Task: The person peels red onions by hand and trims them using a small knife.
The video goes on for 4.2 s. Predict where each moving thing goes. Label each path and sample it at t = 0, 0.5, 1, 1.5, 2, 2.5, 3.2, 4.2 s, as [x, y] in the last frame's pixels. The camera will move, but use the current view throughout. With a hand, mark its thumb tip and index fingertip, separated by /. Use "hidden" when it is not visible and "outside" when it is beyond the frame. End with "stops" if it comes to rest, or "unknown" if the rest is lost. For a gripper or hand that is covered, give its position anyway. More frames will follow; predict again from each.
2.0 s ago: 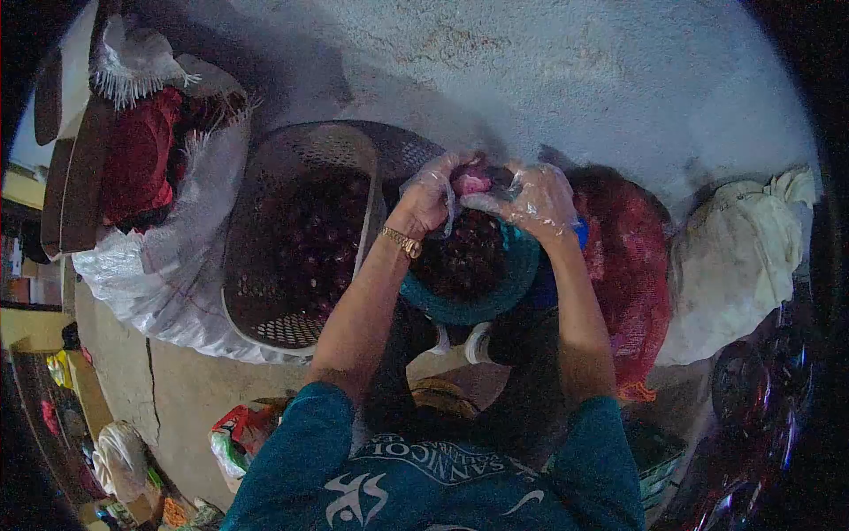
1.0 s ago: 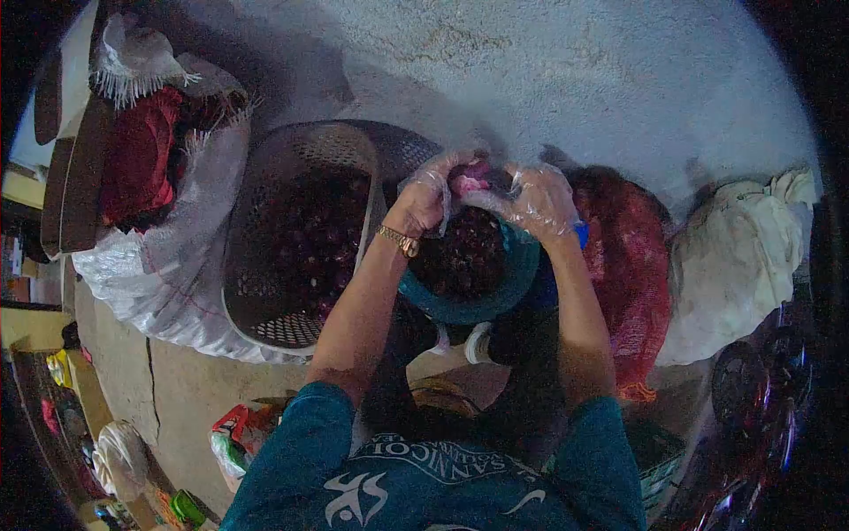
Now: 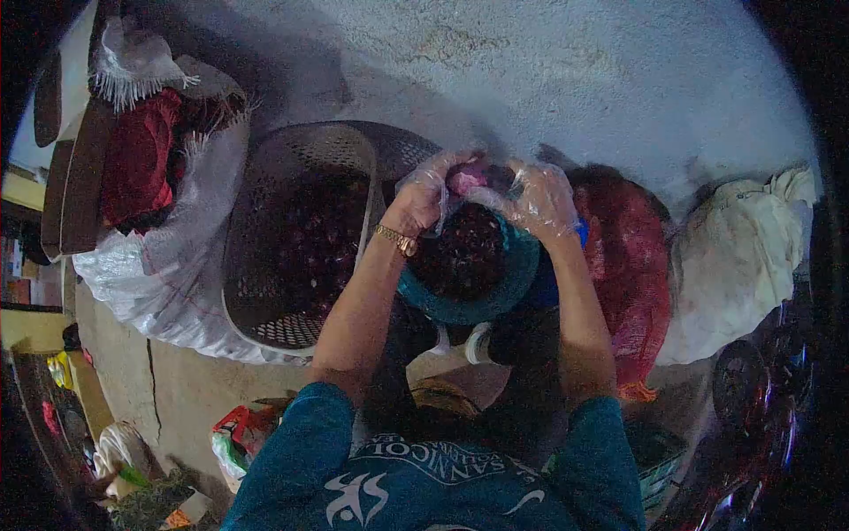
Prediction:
red onion: [467, 179] [467, 178] [474, 171] [466, 162] [458, 165] [467, 172] [468, 169] [475, 169]
red utility knife: [504, 178] [501, 185] [497, 192] [494, 199] [501, 186] [502, 177] hidden hidden
left hand: [468, 151]/[481, 153] [467, 154]/[481, 151] [468, 149]/[486, 144] [450, 132]/[475, 145] [439, 132]/[466, 146] [458, 147]/[473, 149] [454, 141]/[472, 149] [466, 150]/[483, 143]
right hand: [486, 195]/[513, 168] [483, 192]/[506, 176] [498, 188]/[519, 186] [477, 213]/[499, 202] [478, 208]/[504, 176] [478, 202]/[510, 170] [476, 195]/[501, 181] [504, 181]/[512, 174]

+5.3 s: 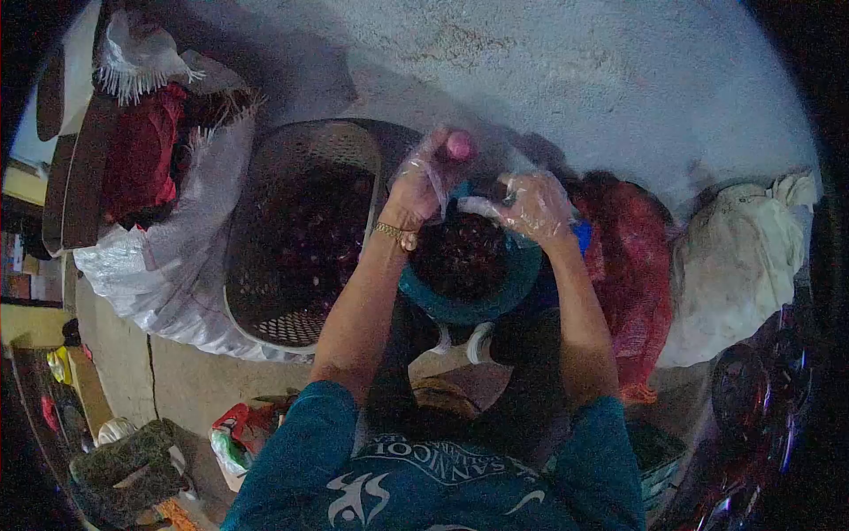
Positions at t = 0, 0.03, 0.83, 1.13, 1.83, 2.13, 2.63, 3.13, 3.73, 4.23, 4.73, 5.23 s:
red onion: [459, 147] [459, 150] [477, 159] [479, 159] [462, 156] [457, 159] [470, 162] [479, 157] [448, 150] [476, 167] [475, 163] [465, 155]
red utility knife: [501, 190] [502, 189] hidden hidden [486, 209] [494, 194] [506, 170] hidden hidden [508, 170] [502, 182] [496, 195]
left hand: [435, 126]/[460, 129] [434, 126]/[460, 129] [462, 137]/[486, 143] [463, 134]/[486, 144] [441, 121]/[465, 141] [434, 129]/[462, 148] [444, 130]/[473, 147] [455, 133]/[482, 146] [424, 125]/[453, 131] [469, 144]/[483, 143] [468, 143]/[484, 141] [456, 131]/[476, 142]
right hand: [483, 205]/[506, 184] [483, 205]/[507, 181] [482, 190]/[509, 168] [493, 191]/[507, 171] [468, 226]/[494, 215] [477, 206]/[503, 205] [481, 191]/[519, 160] [487, 186]/[504, 171] [488, 197]/[505, 168] [482, 186]/[522, 154] [482, 184]/[511, 169] [473, 207]/[499, 198]

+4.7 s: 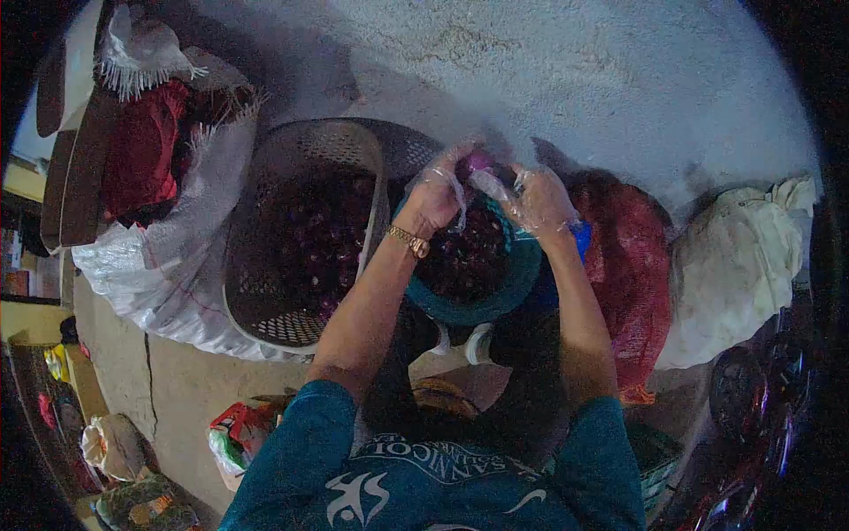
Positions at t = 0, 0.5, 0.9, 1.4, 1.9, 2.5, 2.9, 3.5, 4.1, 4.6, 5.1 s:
red onion: [476, 165] [467, 156] [454, 153] [451, 161] [334, 184] hidden hidden hidden hidden hidden hidden
red utility knife: [503, 184] [497, 196] [501, 205] [505, 204] [486, 213] [492, 191] [492, 179] stops
left hand: [469, 145]/[485, 142] [458, 132]/[477, 143] [424, 125]/[457, 132] [410, 125]/[466, 139] [295, 190]/[334, 156] [496, 204]/[501, 194] [500, 199]/[508, 198] stops
right hand: [483, 186]/[511, 171] [474, 209]/[499, 200] [481, 216]/[505, 206] [505, 215]/[518, 205] [487, 225]/[501, 220] [504, 173]/[507, 153] [644, 372]/[681, 354] [618, 372]/[624, 373] [603, 360]/[617, 347] [598, 343]/[616, 326] [599, 333]/[614, 325]

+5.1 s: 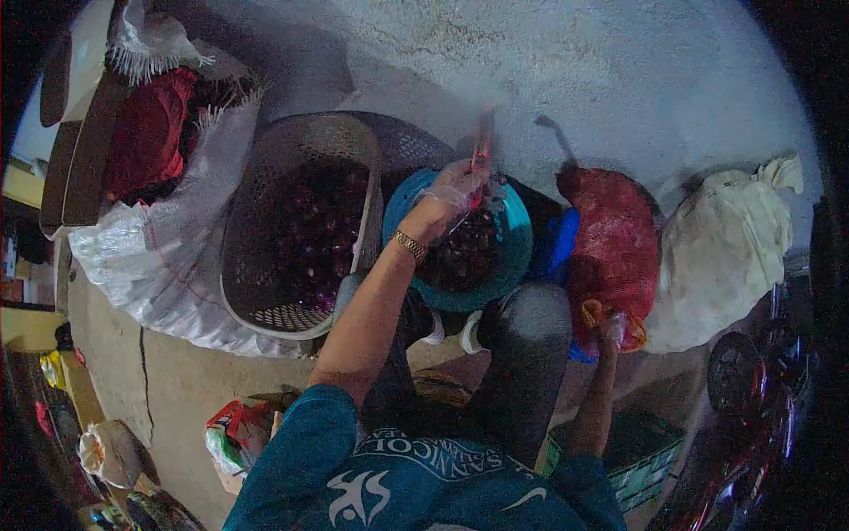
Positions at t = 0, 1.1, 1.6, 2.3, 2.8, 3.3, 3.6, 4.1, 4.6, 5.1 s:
red utility knife: [480, 157] [478, 167] [488, 156] [531, 174] [525, 170] [513, 175] [505, 178] [493, 181] [503, 172] [503, 172]
red onion: hidden [621, 303] [505, 183] [483, 169] [490, 165] [483, 165] [475, 169] [472, 169] [477, 165] [469, 166]
left hand: [489, 170]/[494, 176] [481, 165]/[493, 174] [490, 167]/[500, 168] [501, 196]/[495, 147] [503, 186]/[491, 142] [479, 171]/[481, 133] [463, 161]/[466, 151] [454, 159]/[445, 144] [462, 151]/[466, 140] [450, 157]/[451, 154]
right hand: [592, 317]/[606, 308] [644, 295]/[634, 275] [527, 147]/[492, 154] [551, 145]/[533, 147] [542, 139]/[524, 144] [520, 144]/[505, 152] [513, 145]/[496, 155] [504, 152]/[485, 158] [502, 145]/[495, 148] [489, 152]/[489, 147]

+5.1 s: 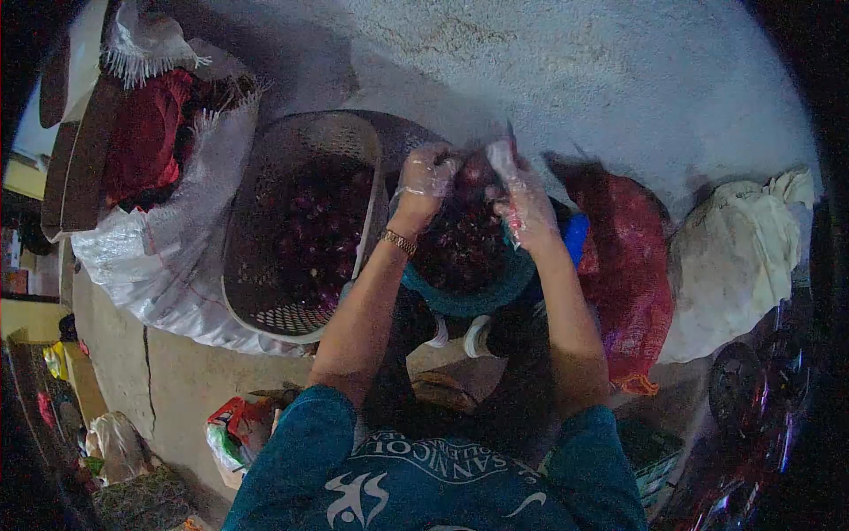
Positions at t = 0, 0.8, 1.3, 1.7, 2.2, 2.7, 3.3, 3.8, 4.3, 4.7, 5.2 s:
red onion: [476, 173] [483, 162] [489, 171] [488, 173] [488, 169] [484, 173] [495, 178] [497, 175] [488, 174] [476, 162] [468, 157]
left hand: [456, 162]/[458, 159] [459, 146]/[463, 143] [471, 162]/[477, 152] [470, 158]/[472, 153] [449, 154]/[452, 144] [445, 153]/[451, 144] [423, 145]/[424, 136] [485, 195]/[469, 151] [497, 199]/[489, 161] [488, 192]/[476, 148] [482, 185]/[463, 137]
right hand: [497, 159]/[497, 152] [505, 162]/[497, 164] [508, 154]/[496, 155] [504, 160]/[502, 160] [509, 149]/[494, 157] [496, 158]/[487, 166] [505, 157]/[498, 161] [510, 149]/[501, 156] [508, 160]/[507, 178] [522, 150]/[515, 170] [529, 164]/[517, 169]

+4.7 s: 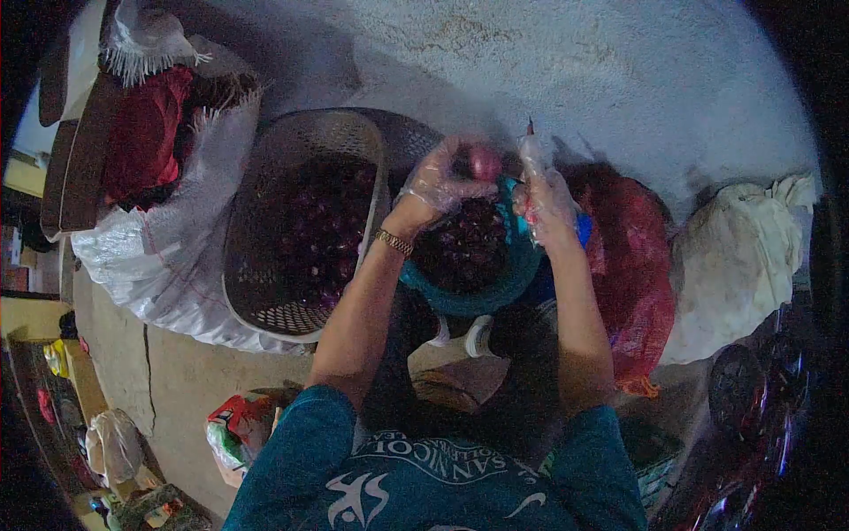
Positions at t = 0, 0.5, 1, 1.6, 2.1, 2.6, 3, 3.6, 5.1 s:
red utility knife: [529, 173] [531, 179] [543, 184] [530, 188] [513, 193] [510, 193] [510, 193] [501, 187] [495, 178]
red onion: [482, 162] [473, 157] [465, 156] [471, 162] [471, 164] [473, 164] [476, 163] [467, 162] [464, 159]
left hand: [493, 192]/[481, 147] [488, 185]/[469, 137] [482, 186]/[464, 138] [484, 189]/[467, 143] [485, 190]/[470, 142] [482, 191]/[471, 145] [484, 192]/[475, 143] [482, 186]/[466, 142] [481, 176]/[465, 147]
right hand: [528, 150]/[520, 170] [535, 164]/[522, 169] [560, 213]/[539, 218] [538, 223]/[538, 207] [521, 224]/[526, 200] [514, 228]/[524, 192] [515, 226]/[522, 187] [508, 228]/[517, 185] [504, 226]/[508, 176]

